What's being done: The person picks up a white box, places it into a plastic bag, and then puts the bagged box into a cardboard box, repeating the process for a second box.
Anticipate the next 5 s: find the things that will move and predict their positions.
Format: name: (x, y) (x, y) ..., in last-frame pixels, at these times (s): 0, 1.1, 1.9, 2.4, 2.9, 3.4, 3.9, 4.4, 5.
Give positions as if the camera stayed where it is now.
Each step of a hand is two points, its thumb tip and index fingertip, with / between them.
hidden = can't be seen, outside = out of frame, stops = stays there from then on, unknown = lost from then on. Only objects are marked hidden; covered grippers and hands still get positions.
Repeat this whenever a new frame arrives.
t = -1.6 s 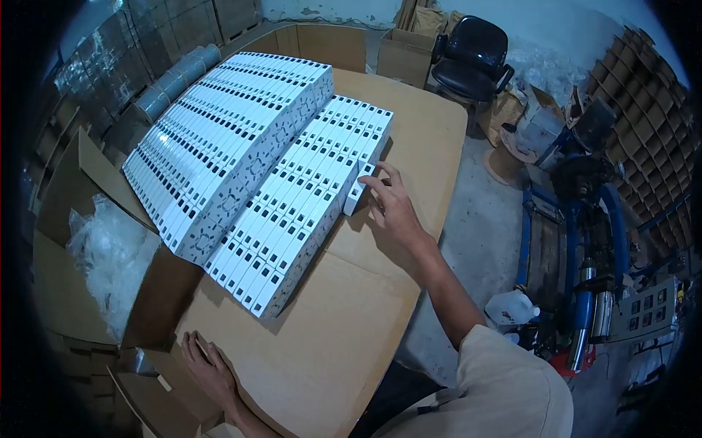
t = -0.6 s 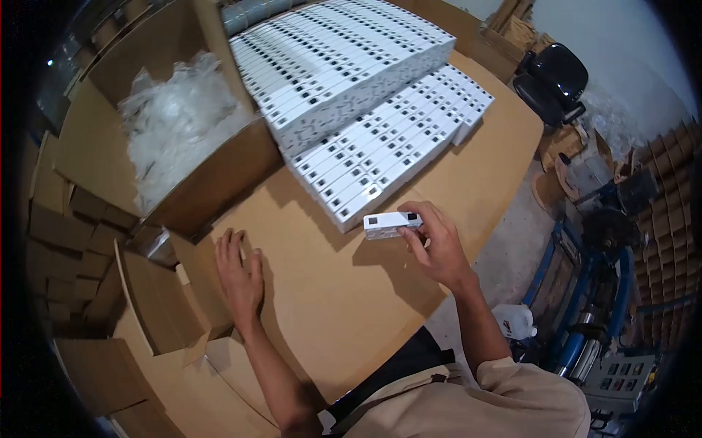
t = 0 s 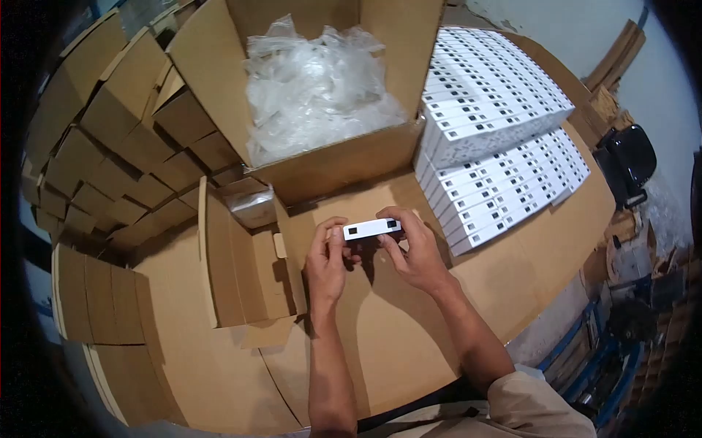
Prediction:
clear plastic bag: hidden hidden hidden (353, 37) outside (367, 198) (383, 273) (382, 277) (394, 279)
left hand: (338, 228)/(344, 224) (346, 244)/(336, 221) (342, 68)/(334, 57) (338, 43)/(344, 35) outside (356, 207)/(350, 188) (367, 270)/(364, 252) (344, 254)/(354, 259) (371, 281)/(379, 268)
right hand: (384, 237)/(385, 217) (391, 231)/(396, 213) (410, 229)/(407, 206) (406, 229)/(406, 207) (408, 227)/(407, 208) (416, 234)/(412, 220) (392, 258)/(392, 250) (400, 248)/(398, 252) (405, 241)/(399, 251)

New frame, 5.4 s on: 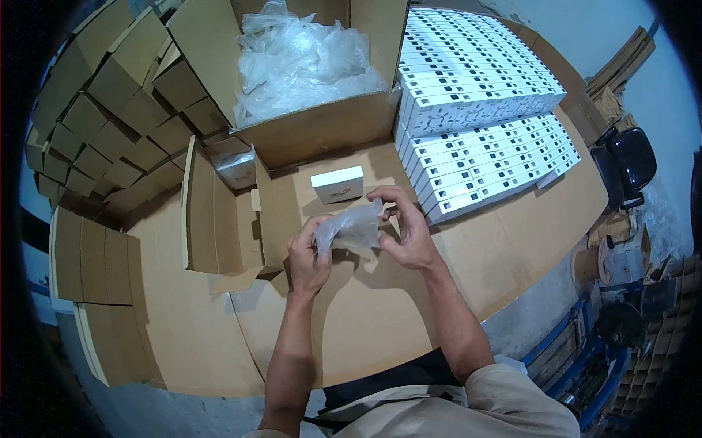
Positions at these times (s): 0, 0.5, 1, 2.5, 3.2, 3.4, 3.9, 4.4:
clear plastic bag: (350, 229) (346, 233) (349, 240) (348, 240) (348, 244) stops
left hand: (330, 230)/(331, 224) (328, 219)/(330, 216) (310, 214)/(319, 223) (346, 226)/(327, 211) (342, 228)/(326, 214) (344, 228)/(329, 216) (348, 233)/(335, 218) (354, 238)/(340, 213)
right hand: (374, 231)/(374, 196) (359, 219)/(362, 218) (359, 212)/(368, 223) (365, 217)/(369, 200) (364, 228)/(365, 222) (363, 232)/(363, 227) (367, 234)/(359, 216) (358, 232)/(358, 224)

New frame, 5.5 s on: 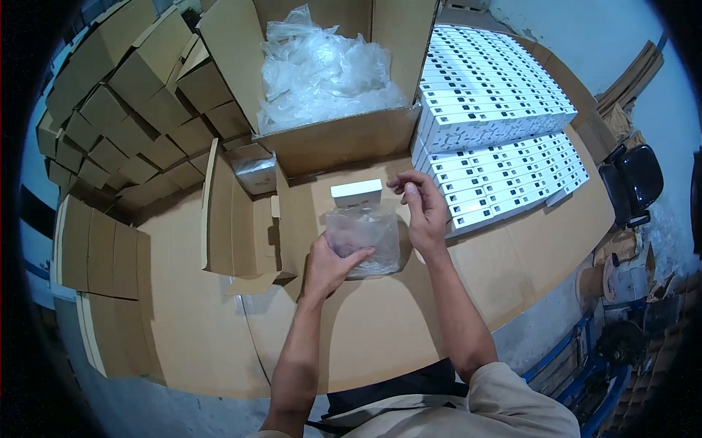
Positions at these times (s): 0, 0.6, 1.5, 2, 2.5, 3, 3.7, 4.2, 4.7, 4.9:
small white box with logo: (356, 196) (362, 190) (368, 189) (364, 202) (365, 209) (353, 203) (357, 224) (359, 233) (358, 225) (357, 222)
clear plastic bag: (363, 241) (358, 237) (359, 242) (360, 243) (361, 242) (356, 238) (356, 233) (356, 231) (354, 223) (354, 220)
left hand: (371, 251)/(354, 233) (367, 248)/(347, 229) (369, 247)/(351, 229) (368, 249)/(353, 229) (358, 234)/(348, 225) (334, 218)/(341, 215) (320, 214)/(341, 207) (322, 215)/(343, 207) (317, 213)/(340, 203) (313, 213)/(335, 201)
right hand: (407, 187)/(399, 174) (378, 198)/(381, 179) (397, 193)/(407, 185) (392, 199)/(400, 185) (389, 199)/(394, 186) (370, 228)/(375, 179) (377, 217)/(377, 202) (381, 210)/(379, 207) (379, 203)/(380, 178) (371, 221)/(371, 186)

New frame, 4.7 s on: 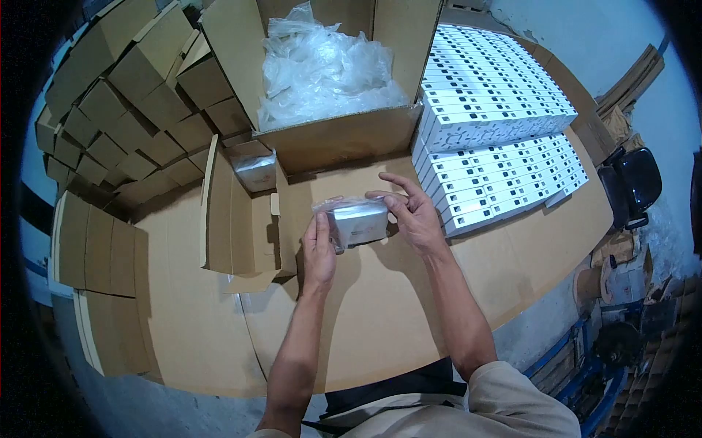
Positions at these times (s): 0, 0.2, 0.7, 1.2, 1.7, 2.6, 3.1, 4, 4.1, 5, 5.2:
small white box with logo: (358, 223) (357, 221) (358, 227) (360, 226) (360, 224) (364, 225) (358, 226) (268, 157) (257, 157) (244, 174) (250, 177)
clear plastic bag: (354, 221) (354, 219) (355, 226) (356, 225) (355, 223) (362, 225) (355, 226) (261, 155) (251, 154) (243, 171) (249, 175)
left hand: (316, 211)/(340, 201) (313, 211)/(335, 199) (349, 223)/(345, 212) (344, 215)/(334, 225) (342, 211)/(330, 211) (362, 231)/(361, 223) (354, 229)/(339, 209) (357, 318)/(334, 283) (357, 324)/(335, 290) stops
right hand: (380, 202)/(380, 177) (372, 220)/(371, 185) (372, 224)/(367, 210) (375, 214)/(385, 217) (379, 227)/(369, 214) (377, 226)/(371, 211) (379, 226)/(371, 208) (298, 165)/(296, 146) (286, 165)/(282, 147) (265, 172)/(255, 164) (270, 176)/(262, 168)

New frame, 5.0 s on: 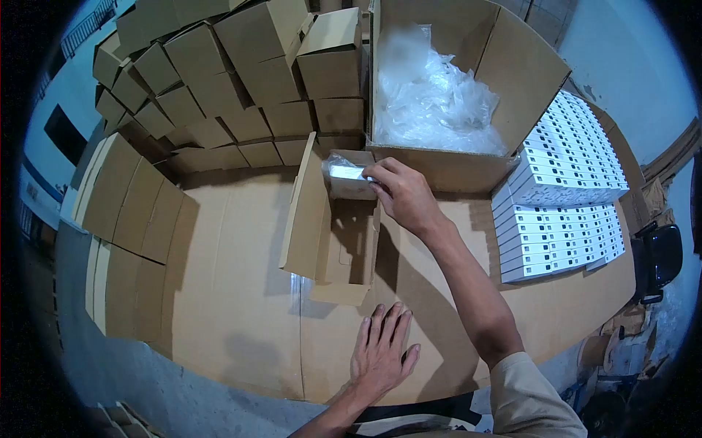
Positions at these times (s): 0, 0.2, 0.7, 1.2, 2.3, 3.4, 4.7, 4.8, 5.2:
small white box with logo: (597, 263) (597, 263) (597, 263) (597, 263) (605, 263) (603, 289) (466, 243) (460, 235) (446, 219)
left hand: (417, 348)/(406, 315) (417, 349)/(406, 315) (417, 348)/(407, 314) (428, 328)/(421, 293) (439, 234)/(430, 210) (438, 235)/(429, 211) (433, 229)/(430, 220) (428, 225)/(426, 225) (432, 224)/(426, 209)
right hand: (374, 186)/(367, 174) (373, 190)/(368, 179) (374, 188)/(370, 184) (418, 201)/(406, 180) (604, 274)/(616, 258) (604, 298)/(612, 290) (474, 251)/(482, 236) (468, 244)/(475, 230) (466, 239)/(467, 227)

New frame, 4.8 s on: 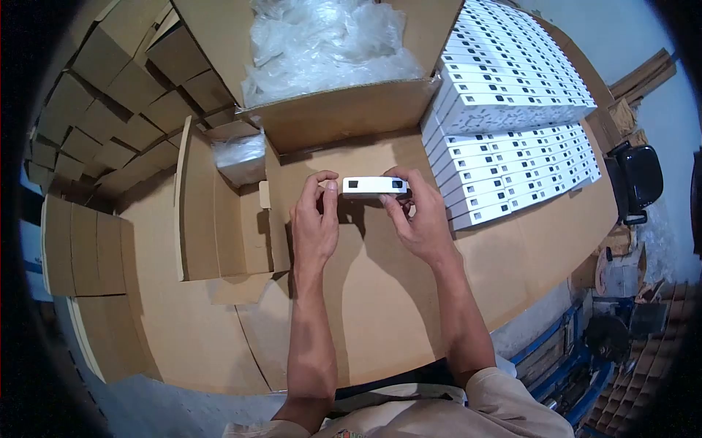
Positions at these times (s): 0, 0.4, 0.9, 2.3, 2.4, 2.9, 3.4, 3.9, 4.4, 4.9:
small white box with logo: (375, 187) (357, 170) (360, 178) stops
clear plastic bag: hidden hidden hidden hidden hidden (340, 6) outside (332, 1) outside (369, 222)
left hand: (332, 184)/(334, 183) (337, 182)/(328, 165) (337, 196)/(332, 177) (357, 30)/(338, 23) (364, 23)/(335, 20) (343, 1)/(329, 8) outside (314, 1)/(310, 1) outside (342, 203)/(346, 195)
right hand: (386, 198)/(391, 179) (385, 191)/(383, 176) (383, 191)/(391, 173) (404, 190)/(401, 166) (403, 190)/(401, 166) (400, 191)/(399, 167) (400, 191)/(399, 167) (400, 192)/(399, 166) (405, 195)/(402, 168) (427, 225)/(414, 215)

